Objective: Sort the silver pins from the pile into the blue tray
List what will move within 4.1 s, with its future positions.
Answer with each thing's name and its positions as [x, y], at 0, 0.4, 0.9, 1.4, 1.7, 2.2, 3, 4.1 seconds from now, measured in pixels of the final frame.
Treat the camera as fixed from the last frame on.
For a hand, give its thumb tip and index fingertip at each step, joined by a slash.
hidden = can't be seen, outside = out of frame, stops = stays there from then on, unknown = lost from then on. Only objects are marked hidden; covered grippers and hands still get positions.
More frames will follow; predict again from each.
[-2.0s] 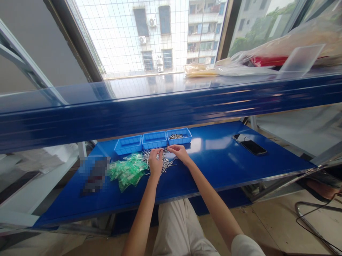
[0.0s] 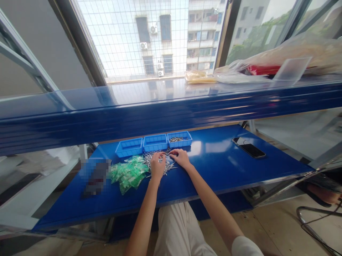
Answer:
silver pin: [170, 154] [167, 153] [167, 152] [166, 153] [175, 141] hidden hidden hidden
left hand: [164, 155]/[165, 153] [167, 155]/[167, 155] [167, 155]/[167, 156] [166, 154]/[165, 155] [167, 155]/[165, 153] [158, 153]/[158, 150] [161, 154]/[162, 151] [167, 156]/[167, 156]
right hand: [170, 155]/[170, 154] [169, 152]/[169, 151] [168, 153]/[168, 151] [168, 153]/[166, 152] [176, 143]/[175, 139] [176, 149]/[174, 146] [176, 152]/[175, 152] [168, 154]/[166, 152]

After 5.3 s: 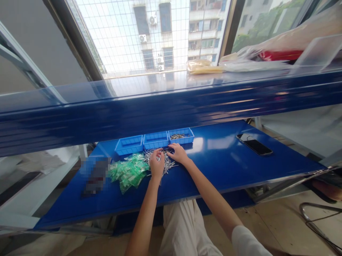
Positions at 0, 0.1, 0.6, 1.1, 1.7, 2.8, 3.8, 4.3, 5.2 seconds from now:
left hand: [163, 153]/[163, 149] [163, 153]/[163, 150] [163, 153]/[163, 150] [164, 152]/[164, 148] [163, 151]/[164, 151] [164, 153]/[164, 150] [165, 153]/[166, 151] [167, 153]/[167, 151] [168, 153]/[168, 155]

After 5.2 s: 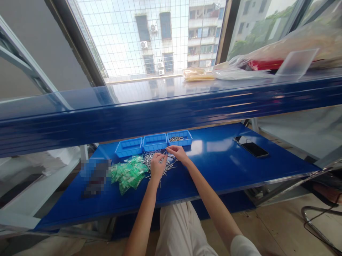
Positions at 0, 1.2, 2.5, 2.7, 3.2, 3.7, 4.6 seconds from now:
silver pin: hidden [169, 155] [166, 152] [165, 152] [165, 152] [173, 139] hidden
left hand: [167, 155]/[167, 158] [165, 155]/[167, 156] [166, 155]/[166, 154] [168, 156]/[167, 155] [164, 154]/[163, 155] [162, 155]/[162, 153] [158, 155]/[158, 152]
right hand: [167, 149]/[166, 150] [172, 157]/[170, 156] [168, 153]/[167, 150] [166, 152]/[165, 151] [166, 153]/[165, 151] [176, 140]/[175, 138] [166, 157]/[164, 156]

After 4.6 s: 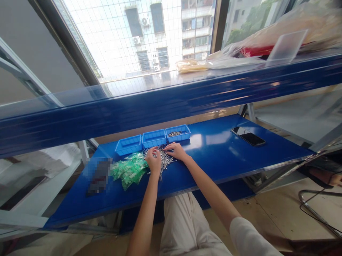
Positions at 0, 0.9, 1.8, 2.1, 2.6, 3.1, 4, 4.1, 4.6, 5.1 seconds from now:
silver pin: hidden hidden hidden hidden hidden [167, 146] [164, 146] [164, 147] [172, 137] [171, 136]
left hand: [157, 151]/[158, 148] [157, 151]/[158, 148] [158, 151]/[158, 148] [158, 151]/[158, 148] [158, 151]/[158, 148] [159, 150]/[160, 147] [162, 149]/[162, 148] [164, 150]/[164, 150] [157, 150]/[158, 147] [158, 151]/[159, 148]
right hand: [166, 152]/[163, 151] [167, 148]/[166, 148] [168, 147]/[167, 147] [168, 147]/[167, 148] [169, 148]/[167, 148] [169, 146]/[167, 147] [165, 146]/[165, 147] [165, 145]/[165, 147] [172, 138]/[171, 138] [172, 139]/[171, 136]

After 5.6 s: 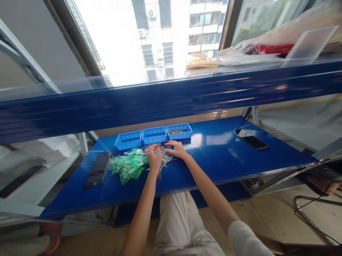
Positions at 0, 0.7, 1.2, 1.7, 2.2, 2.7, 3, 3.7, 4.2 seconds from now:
silver pin: hidden hidden hidden hidden [172, 145] [171, 145] [167, 142] [165, 142] [169, 139]
right hand: [166, 149]/[164, 145] [167, 148]/[166, 148] [170, 145]/[169, 146] [174, 139]/[172, 139] [172, 145]/[174, 144] [171, 145]/[172, 146] [168, 142]/[168, 142] [167, 142]/[166, 143] [170, 138]/[168, 139]

